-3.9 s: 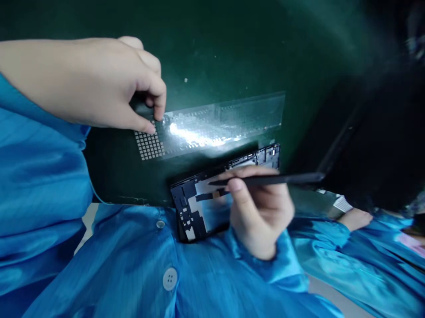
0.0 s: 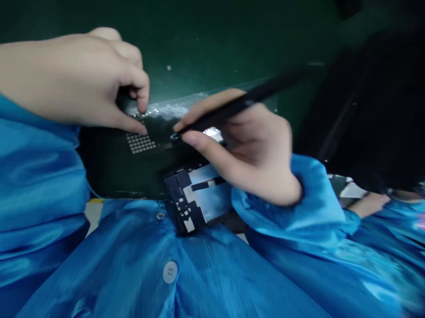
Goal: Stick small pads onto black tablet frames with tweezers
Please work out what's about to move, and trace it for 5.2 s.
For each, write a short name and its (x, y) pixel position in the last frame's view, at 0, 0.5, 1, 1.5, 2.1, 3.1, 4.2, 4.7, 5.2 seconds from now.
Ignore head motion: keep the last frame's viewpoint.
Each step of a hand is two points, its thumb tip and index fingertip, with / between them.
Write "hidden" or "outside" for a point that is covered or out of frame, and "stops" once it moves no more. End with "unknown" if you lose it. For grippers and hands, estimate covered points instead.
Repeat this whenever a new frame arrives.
black tweezers: (239, 104) (173, 111) (308, 151) (303, 129) (177, 117) (311, 206) hidden hidden hidden
black tablet frame: (219, 187) (219, 187) (219, 187) (219, 187) (219, 187) (223, 170) hidden hidden hidden
left hand: (148, 141)/(132, 106) (141, 132)/(129, 105) unknown
right hand: (189, 138)/(187, 129) (146, 143)/(148, 136) (271, 144)/(271, 141) (228, 138)/(229, 131) (153, 139)/(154, 136) (277, 193)/(280, 192) unknown

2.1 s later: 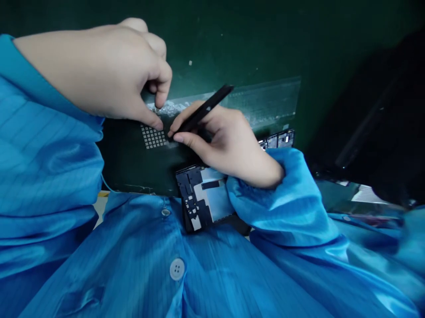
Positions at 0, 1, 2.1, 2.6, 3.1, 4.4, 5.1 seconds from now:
black tweezers: (201, 111) (332, 212) hidden hidden hidden (264, 167) (186, 76)
black tablet frame: (227, 183) (234, 170) hidden hidden hidden hidden hidden
black tablet frame: hidden hidden hidden hidden (289, 179) (235, 172) (235, 172)
left hand: (168, 123)/(140, 91) (223, 195)/(218, 143) unknown
right hand: (174, 133)/(175, 130) (294, 197)/(298, 196) unknown

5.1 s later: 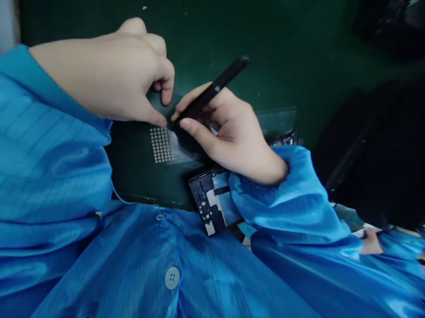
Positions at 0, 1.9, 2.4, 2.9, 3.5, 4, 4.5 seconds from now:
black tweezers: (209, 94) (270, 132) (291, 178) (258, 138) (204, 97) (340, 159) (301, 130)
right hand: (175, 128)/(179, 117) (238, 142)/(237, 137) (244, 176)/(255, 165) (216, 152)/(220, 140) (173, 130)/(174, 122) (292, 152)/(298, 145) (247, 146)/(246, 134)

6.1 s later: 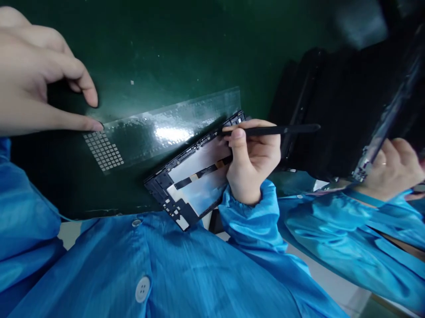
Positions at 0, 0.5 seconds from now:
black tweezers: (271, 131) (189, 95)
right hand: (234, 130)/(236, 126) (148, 131)/(153, 122)

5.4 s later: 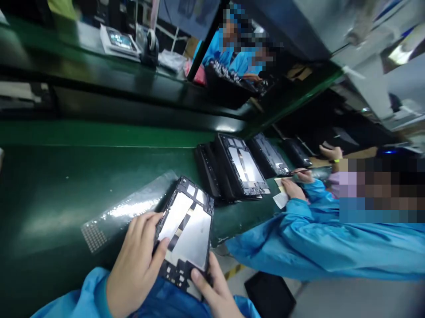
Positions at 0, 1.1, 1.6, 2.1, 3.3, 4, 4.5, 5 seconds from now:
black tweezers: hidden hidden (130, 202) (175, 223) (163, 243) (114, 213) (112, 213) (168, 235)
black tablet frame: (185, 234) (90, 113) (90, 113) (90, 113) hidden hidden hidden hidden
black tablet frame: (23, 97) hidden (83, 154) (156, 255) (167, 248) stops
left hand: (162, 232)/(160, 211) (62, 189)/(61, 185) (83, 162)/(94, 160) (141, 227)/(141, 219) (107, 227)/(99, 212) (101, 230)/(98, 213) (109, 228)/(100, 213) (104, 224)/(97, 209)

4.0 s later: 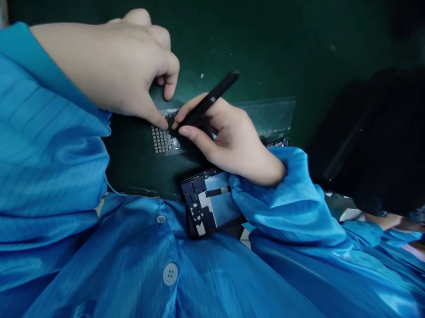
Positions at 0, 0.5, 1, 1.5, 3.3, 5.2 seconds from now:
black tweezers: (207, 102) (212, 100) (276, 187) (244, 117) (229, 114) (263, 114)
left hand: (157, 125)/(159, 97) (169, 127)/(162, 98) (176, 116)/(158, 89) (185, 127)/(155, 90) (195, 120)/(160, 91) unknown
right hand: (174, 127)/(174, 120) (181, 131)/(184, 125) (240, 178)/(243, 172) (200, 145)/(197, 137) (203, 140)/(200, 135) (217, 139)/(210, 131)

